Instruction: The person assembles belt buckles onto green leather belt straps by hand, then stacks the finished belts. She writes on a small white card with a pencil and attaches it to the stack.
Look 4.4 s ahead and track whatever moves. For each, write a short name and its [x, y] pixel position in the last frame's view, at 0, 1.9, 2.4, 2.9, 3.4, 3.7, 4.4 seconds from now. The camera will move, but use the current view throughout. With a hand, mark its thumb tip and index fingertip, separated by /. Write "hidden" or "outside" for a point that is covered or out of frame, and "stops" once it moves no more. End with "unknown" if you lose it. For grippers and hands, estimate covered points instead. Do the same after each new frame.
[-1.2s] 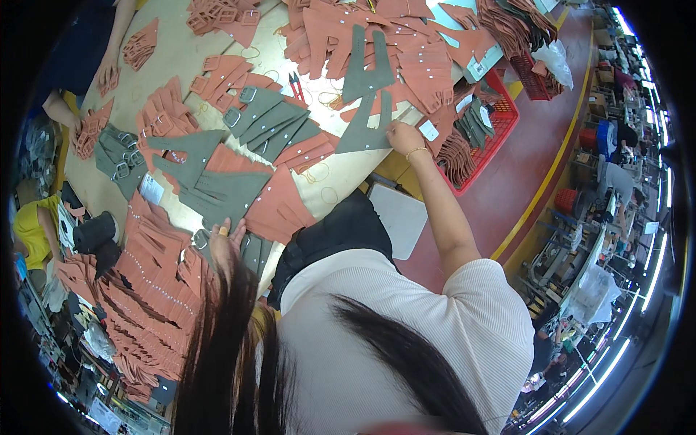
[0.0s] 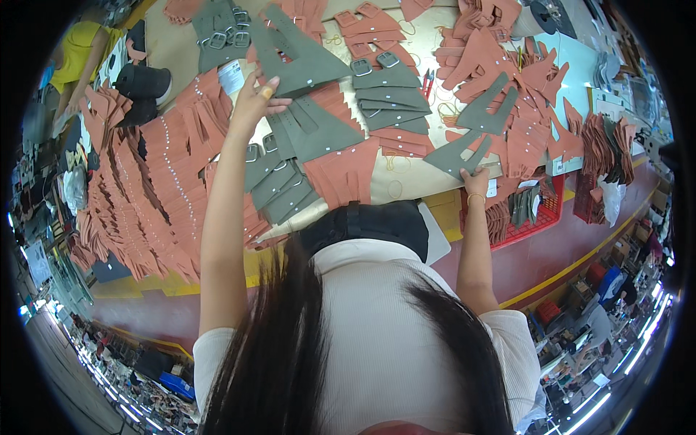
green forked strap piece: [455, 157] [313, 143] [317, 138] [325, 143] hidden hidden hidden
green double-buckle piece: [383, 74] [383, 74] [383, 74] [371, 83] [327, 140] [335, 122] [341, 121]
left hand: [277, 80]/[268, 74] [285, 151]/[304, 156] [303, 162]/[306, 161] [306, 155]/[316, 153] [316, 146]/[325, 147] [328, 148]/[322, 143] [333, 139]/[325, 141]
right hand: [460, 170]/[476, 170] [341, 145]/[341, 138] [357, 126]/[361, 116] [384, 86]/[388, 74] [345, 171]/[341, 161] [290, 167]/[287, 163] [304, 191]/[305, 186]

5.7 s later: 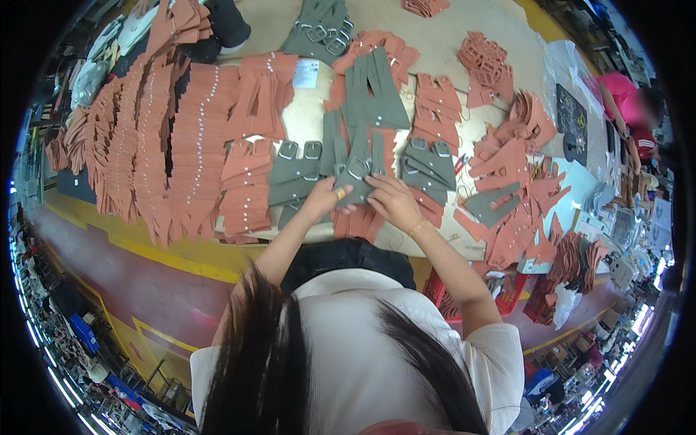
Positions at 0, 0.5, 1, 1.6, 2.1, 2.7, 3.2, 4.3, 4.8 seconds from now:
green forked strap piece: [488, 206] [488, 206] [488, 206] [488, 206] [488, 206] [488, 205] [469, 165] [351, 153] [352, 154]
green forked strap piece: hidden [349, 158] [349, 158] [349, 158] [349, 158] [348, 154] [345, 156] [324, 132] [325, 130]
green double-buckle piece: [353, 183] [311, 67] [312, 55] hidden hidden hidden hidden hidden hidden
green double-buckle piece: [353, 178] [309, 65] hidden hidden hidden hidden hidden hidden hidden
left hand: [353, 186]/[350, 184] [289, 71]/[291, 65] [291, 56]/[278, 48] [309, 165]/[310, 163] [306, 157]/[306, 156] [327, 161]/[330, 150] [325, 153]/[328, 161] [329, 157]/[329, 159] [328, 159]/[328, 162]
right hand: [374, 200]/[377, 196] [405, 174]/[407, 173] [410, 169]/[412, 168] [439, 230]/[441, 228] [466, 238]/[467, 237] [492, 217]/[497, 219] [489, 180]/[490, 173] [423, 197]/[425, 196] [429, 185]/[426, 190]

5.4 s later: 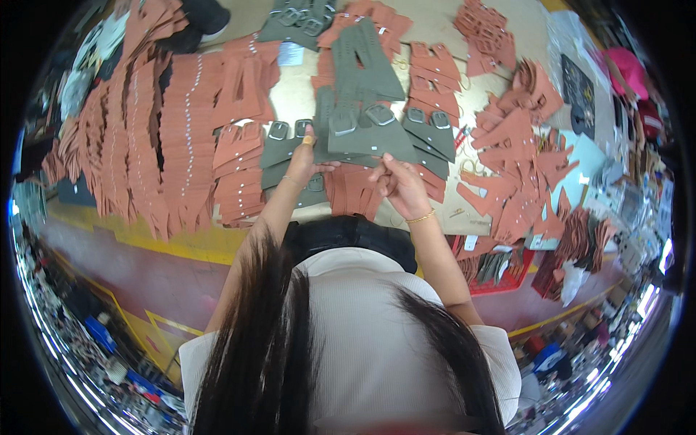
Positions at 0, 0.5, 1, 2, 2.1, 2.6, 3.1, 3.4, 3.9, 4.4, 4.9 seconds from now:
stack of green buckled straps: [298, 20] [298, 20] [298, 20] [298, 20] [298, 20] [298, 20] [298, 20] [298, 20] [298, 20] [301, 3] outside
green forked strap piece: [323, 120] [330, 115] [333, 115] [335, 111] [336, 111] [331, 108] [329, 113] hidden hidden hidden hidden
green double-buckle piece: [368, 133] [353, 137] [351, 132] [355, 137] [358, 135] [352, 139] [350, 135] [320, 136] [302, 37] hidden hidden
left hand: [308, 125]/[331, 141] [335, 138]/[338, 143] [343, 142]/[344, 143] [346, 142]/[339, 138] [346, 142]/[337, 137] [322, 137]/[346, 142] [346, 138]/[340, 143] [310, 144]/[308, 131] [288, 37]/[279, 33] outside/[273, 10] outside/[293, 1]
right hand: [389, 156]/[374, 163] [372, 155]/[365, 163] [341, 156]/[352, 170] [311, 203]/[312, 195] [304, 205]/[303, 198] [358, 119]/[362, 112] [357, 164]/[358, 158] [381, 130]/[384, 129] [346, 96]/[349, 96] [283, 50]/[295, 38] [293, 40]/[327, 27]

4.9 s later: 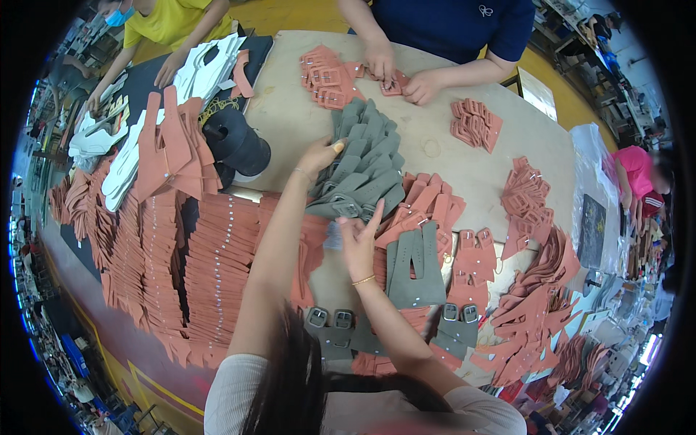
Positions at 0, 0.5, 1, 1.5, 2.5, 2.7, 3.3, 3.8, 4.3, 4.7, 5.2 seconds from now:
stack of green buckled straps: [359, 161] [320, 141] [307, 133] [305, 144] [321, 152] stops
left hand: [345, 139]/[340, 144] [293, 134]/[285, 129] [274, 130]/[283, 139] [321, 225]/[294, 204] [395, 407]/[418, 388] [392, 407]/[414, 387] [394, 409]/[408, 385] [392, 392]/[409, 371] [376, 389]/[396, 375] [381, 392]/[399, 379] [352, 357]/[351, 341]
right hand: [343, 220]/[380, 203] [332, 188]/[352, 161] [324, 156]/[334, 130] [332, 197]/[341, 163] [392, 388]/[394, 379] [393, 391]/[393, 383] [390, 396]/[390, 387] [363, 424]/[359, 413] outside outside/[314, 427] [387, 396]/[390, 387]

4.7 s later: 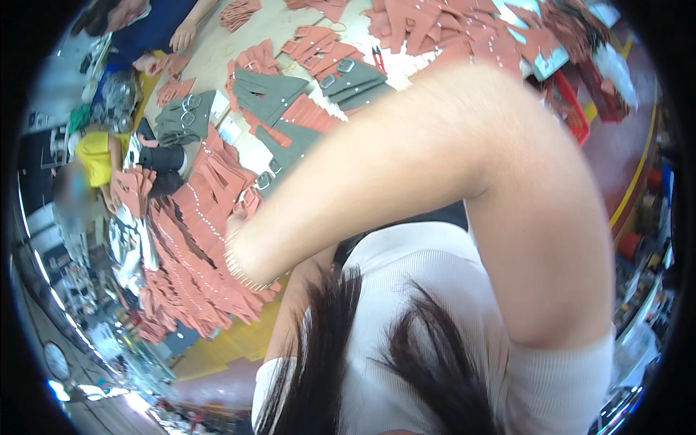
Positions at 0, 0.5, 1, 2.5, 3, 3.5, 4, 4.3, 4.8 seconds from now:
green forked strap piece: [291, 147] [291, 147] [291, 147] [295, 147] [277, 233] [293, 261] [298, 263] [285, 257] hidden
green double-buckle piece: [348, 78] [348, 78] [348, 78] [348, 78] [347, 77] [271, 182] [274, 181] [272, 181] [262, 220]
left hand: [366, 190]/[361, 163] [319, 186]/[302, 174] [287, 181]/[298, 179] [297, 163]/[298, 161] [265, 239]/[274, 224] [289, 271]/[292, 256] [290, 270]/[295, 254] [275, 263]/[283, 245] [259, 237]/[266, 221]
right hand: [279, 255]/[272, 245] [382, 191]/[380, 182] [371, 174]/[363, 163] [370, 98]/[373, 88] [352, 69]/[361, 62] [279, 163]/[280, 160] [291, 183]/[278, 181] [282, 182]/[278, 180] [272, 236]/[269, 230]

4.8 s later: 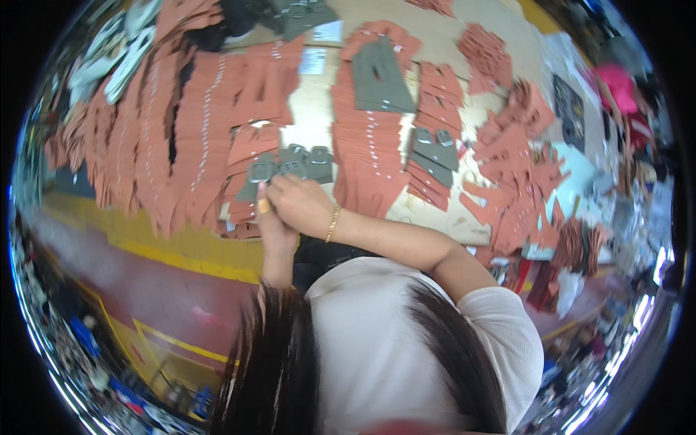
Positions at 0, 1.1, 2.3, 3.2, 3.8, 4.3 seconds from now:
green forked strap piece: [381, 79] [381, 79] [372, 108] [366, 151] stops
green forked strap piece: hidden [280, 212] [264, 247] [287, 251] hidden hidden
green forked strap piece: hidden hidden hidden [379, 71] [300, 204] [245, 222]
green double-buckle piece: [274, 174] [252, 177] [245, 203] [261, 204] hidden hidden
left hand: [257, 187]/[274, 177] [250, 189]/[263, 171] [238, 208]/[252, 189] [269, 209]/[256, 183] [292, 211]/[274, 188] [232, 230]/[226, 203]
right hand: [278, 203]/[278, 195] [284, 175]/[282, 148] [396, 118]/[400, 116] [398, 90]/[401, 86] [325, 221]/[323, 213] [439, 152]/[456, 137]

